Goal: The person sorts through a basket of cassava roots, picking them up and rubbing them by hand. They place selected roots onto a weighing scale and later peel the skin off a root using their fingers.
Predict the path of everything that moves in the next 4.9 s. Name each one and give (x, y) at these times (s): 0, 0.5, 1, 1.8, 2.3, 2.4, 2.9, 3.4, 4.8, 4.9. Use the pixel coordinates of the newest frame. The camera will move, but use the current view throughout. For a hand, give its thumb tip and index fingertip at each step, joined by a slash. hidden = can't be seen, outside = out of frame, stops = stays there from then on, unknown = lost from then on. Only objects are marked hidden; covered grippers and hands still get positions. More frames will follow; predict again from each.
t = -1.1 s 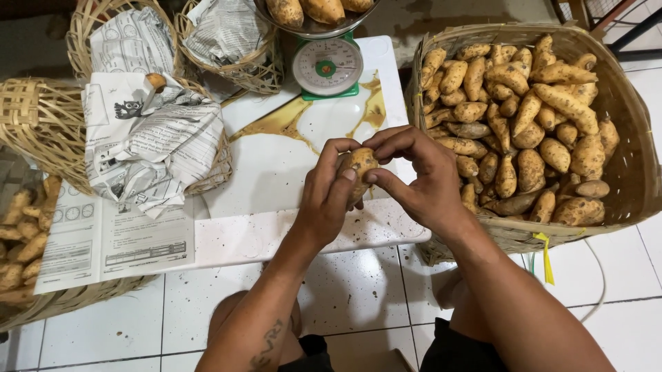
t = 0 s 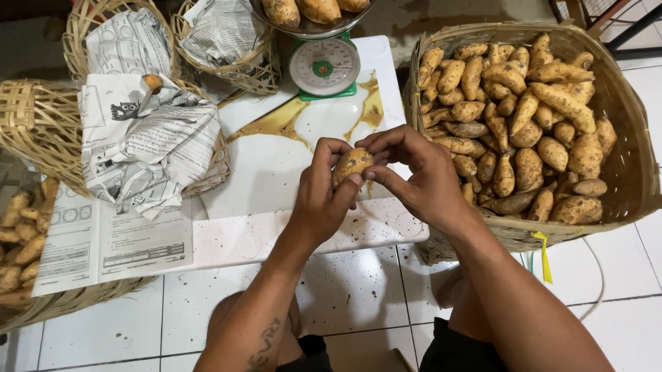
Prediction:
elongated tan root: (352, 169) (352, 168) (352, 161) (356, 144) (339, 153) (332, 153) (355, 160) (361, 160) (365, 168) (368, 169)
left hand: (357, 179)/(352, 156) (366, 185)/(349, 151) (365, 177)/(346, 143) (362, 160)/(333, 132) (334, 147)/(324, 117) (323, 143)/(321, 121) (331, 142)/(361, 122) (364, 162)/(342, 110) (377, 168)/(352, 116) (382, 171)/(358, 119)
right hand: (364, 170)/(374, 152) (365, 169)/(375, 164) (366, 169)/(375, 135) (391, 137)/(387, 122) (340, 183)/(342, 128) (340, 183)/(336, 131) (358, 158)/(368, 120) (386, 129)/(358, 128) (396, 138)/(371, 145) (398, 136)/(377, 149)

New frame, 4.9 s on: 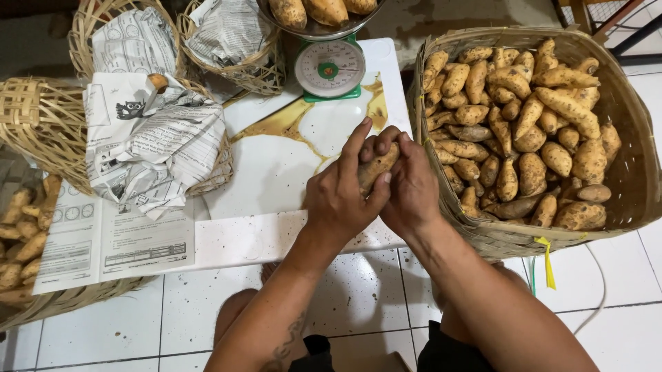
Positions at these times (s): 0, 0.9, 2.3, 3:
elongated tan root: (373, 169) (360, 164) (344, 154) (344, 155)
left hand: (388, 172)/(364, 119) (372, 180)/(358, 117) (356, 148)/(372, 138) (353, 151)/(369, 138)
right hand: (404, 137)/(382, 150) (367, 158)/(370, 131) (365, 164)/(380, 161) (371, 170)/(380, 163)

